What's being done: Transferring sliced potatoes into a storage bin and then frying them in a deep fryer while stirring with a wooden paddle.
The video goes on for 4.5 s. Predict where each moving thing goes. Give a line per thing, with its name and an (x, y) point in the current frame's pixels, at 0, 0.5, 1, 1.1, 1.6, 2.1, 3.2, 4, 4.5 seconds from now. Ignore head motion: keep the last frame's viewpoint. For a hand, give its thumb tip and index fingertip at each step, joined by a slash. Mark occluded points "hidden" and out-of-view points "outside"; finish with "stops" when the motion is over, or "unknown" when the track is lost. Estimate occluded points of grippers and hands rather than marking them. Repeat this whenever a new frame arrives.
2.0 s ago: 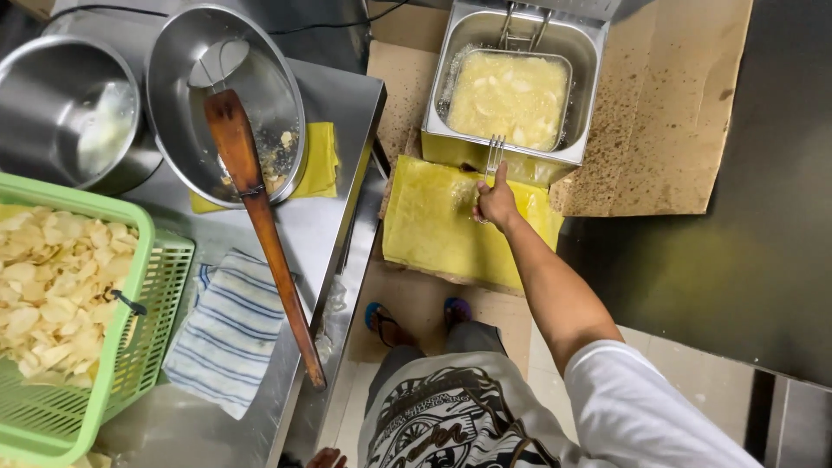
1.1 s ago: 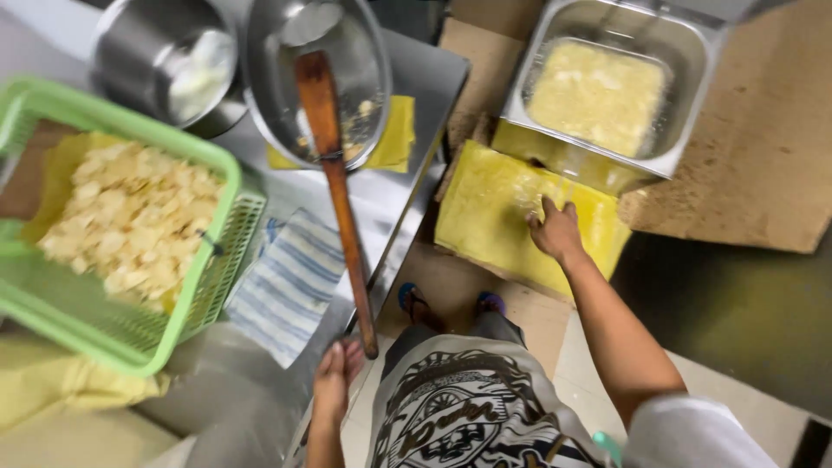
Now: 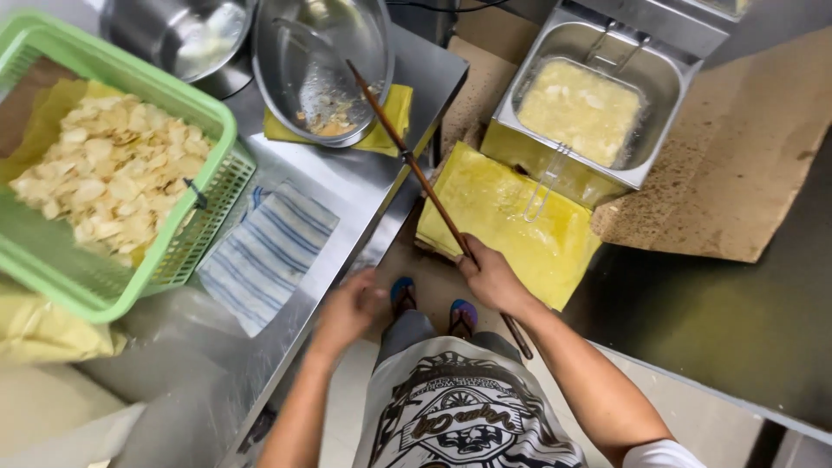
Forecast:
wooden paddle with wire skimmer: (412, 162) (559, 178) (583, 193) (589, 197) (645, 190) (632, 191) (656, 191) (650, 192) (635, 182)
left hand: (385, 291)/(377, 272) (282, 239)/(263, 224) (281, 235)/(265, 221) (283, 236)/(266, 221) (283, 235)/(271, 223) (283, 236)/(269, 223) (282, 233)/(270, 222) stops
right hand: (455, 259)/(455, 238) (554, 313)/(552, 303) (593, 302)/(617, 273) (610, 305)/(629, 274) (669, 323)/(692, 289) (671, 315)/(683, 276) (721, 349)/(735, 309) (713, 338)/(728, 304) (650, 301)/(666, 277)

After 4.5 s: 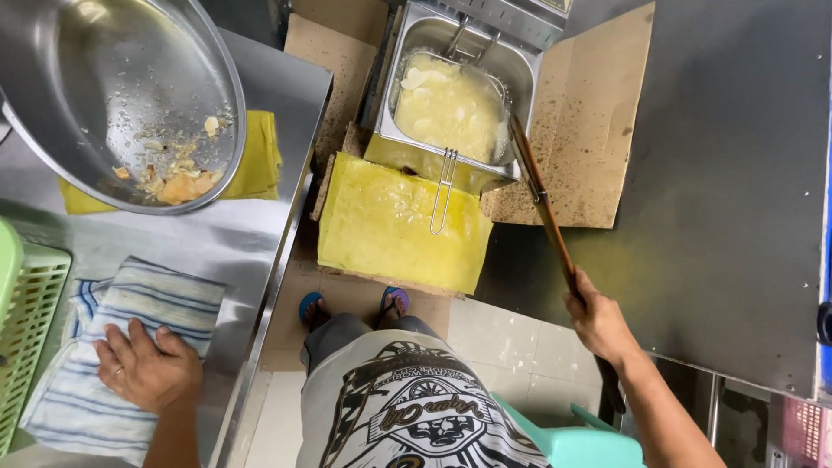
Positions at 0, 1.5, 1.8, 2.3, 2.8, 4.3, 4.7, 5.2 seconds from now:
wooden paddle with wire skimmer: (542, 199) (557, 235) (524, 204) (576, 221) (537, 199) (515, 197) (549, 234) (517, 204)
right hand: (569, 298)/(574, 269) (623, 370)/(626, 323) (573, 310)/(574, 272) (659, 373)/(659, 315) (598, 305)/(597, 266) (565, 302)/(560, 264) (605, 362)/(602, 316) (552, 311)/(557, 277)

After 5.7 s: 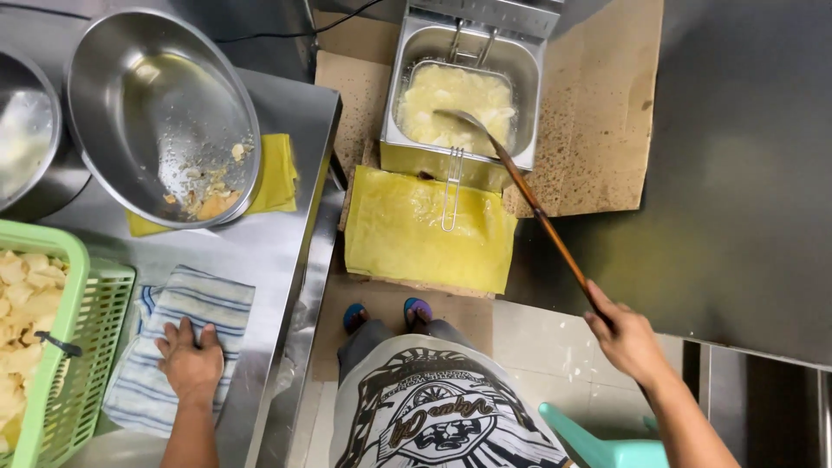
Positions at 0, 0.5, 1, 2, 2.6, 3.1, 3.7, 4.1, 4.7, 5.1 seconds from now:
wooden paddle with wire skimmer: (538, 212) (547, 197) (539, 191) (525, 206) (512, 219) (517, 241) (502, 249) (511, 250) (335, 149) (197, 142)
left hand: (207, 327)/(183, 318) (210, 354)/(169, 357) (208, 357)/(167, 351) (211, 358)/(186, 353) (210, 361)/(197, 368) (214, 360)/(201, 374) (209, 360)/(190, 362) (209, 362)/(193, 367) (219, 371)/(193, 358) (216, 391)/(186, 363)
right hand: (589, 315)/(588, 280) (583, 304)/(586, 271) (560, 305)/(567, 271) (520, 318)/(535, 288) (520, 332)/(532, 301) (508, 349)/(509, 331) (502, 351)/(504, 341) (503, 354)/(508, 340) (377, 292)/(376, 261) (267, 235)/(251, 201)

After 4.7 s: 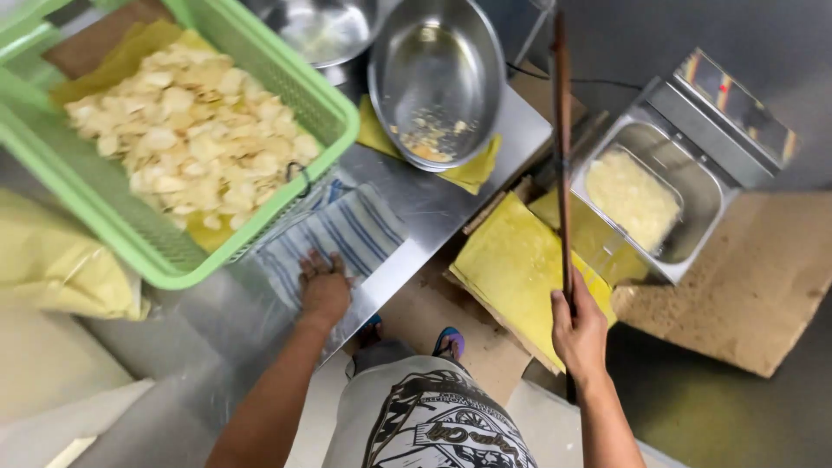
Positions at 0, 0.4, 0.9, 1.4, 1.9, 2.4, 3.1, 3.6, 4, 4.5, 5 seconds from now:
wooden paddle with wire skimmer: (563, 169) (438, 102) (445, 118) (419, 89) stops
green plastic basket: (175, 124) (175, 124) (175, 124) (227, 135) (215, 124) (217, 126) (217, 122) (221, 126) (211, 126) (202, 135) (224, 134)
left hand: (350, 278)/(333, 255) (349, 291)/(339, 255) (324, 267)/(326, 246) (262, 232)/(249, 220) (267, 220)/(247, 208) (206, 208)/(202, 198) (196, 205)/(190, 202) (208, 209)/(201, 206) (194, 205)/(200, 207) (200, 205)/(197, 203) (199, 208)/(202, 209)
right hand: (556, 294)/(568, 270) (470, 199)/(477, 168) (498, 258)/(517, 233) (372, 257)/(374, 241) (354, 204)/(356, 193) (212, 94)/(211, 79) (196, 139)/(194, 135) (167, 87)/(164, 88) (123, 13)/(123, 18) outside (363, 18)/(370, 29)

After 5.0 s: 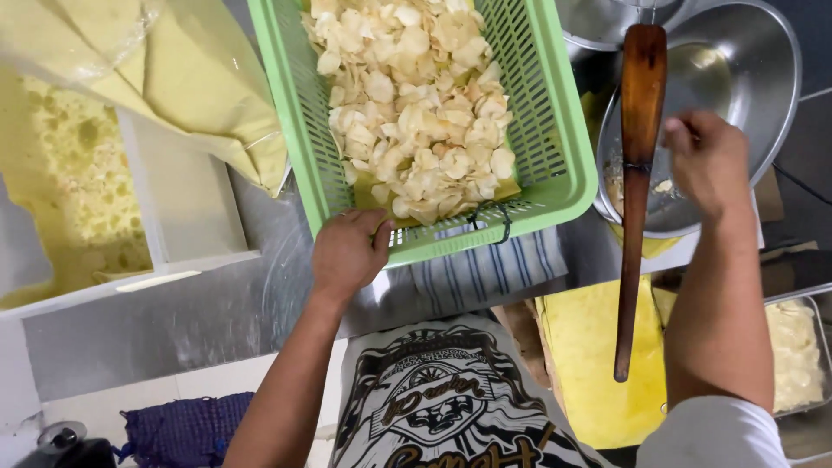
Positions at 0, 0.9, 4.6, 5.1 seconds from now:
green plastic basket: (422, 104) (429, 81) (187, 23) outside
pile of potato slices: (413, 104) (413, 104) (24, 8) outside
left hand: (389, 224)/(386, 217) (391, 208)/(394, 196) (116, 311)/(120, 289) outside
right hand: (666, 124)/(660, 132) (503, 205)/(489, 214) (301, 48)/(339, 62) outside

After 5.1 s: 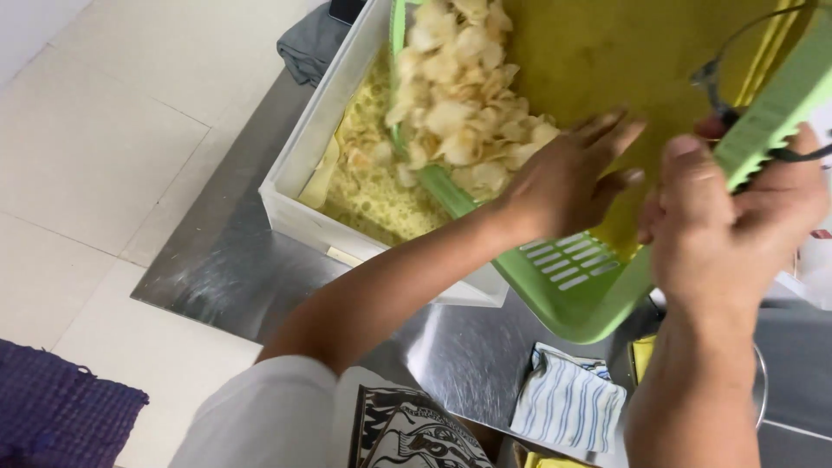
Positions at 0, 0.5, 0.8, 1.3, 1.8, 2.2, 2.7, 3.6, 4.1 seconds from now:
green plastic basket: (611, 149) (622, 137) (628, 142) (652, 175) (663, 225) (679, 252) (667, 247) (682, 237) hidden
pile of potato slices: (462, 104) (412, 146) (404, 166) stops
yellow paper basket liner: (624, 78) (582, 59) (581, 61) (704, 122) (707, 186) (712, 195) (673, 184) (695, 174) hidden
left hand: (635, 172)/(637, 117) (702, 119)/(704, 47) (722, 114)/(724, 22) (763, 127)/(716, 35) (701, 147)/(661, 79) (618, 136)/(573, 125) (520, 153)/(505, 123) (475, 141)/(452, 140) (486, 123)/(488, 113)
right hand: (686, 141)/(694, 149) (587, 203)/(615, 186) (606, 230)/(624, 212) (657, 301)/(704, 315) (777, 354)/(777, 347) (822, 407)/(809, 418) (790, 366)/(810, 333) (807, 350)/(830, 329) unknown

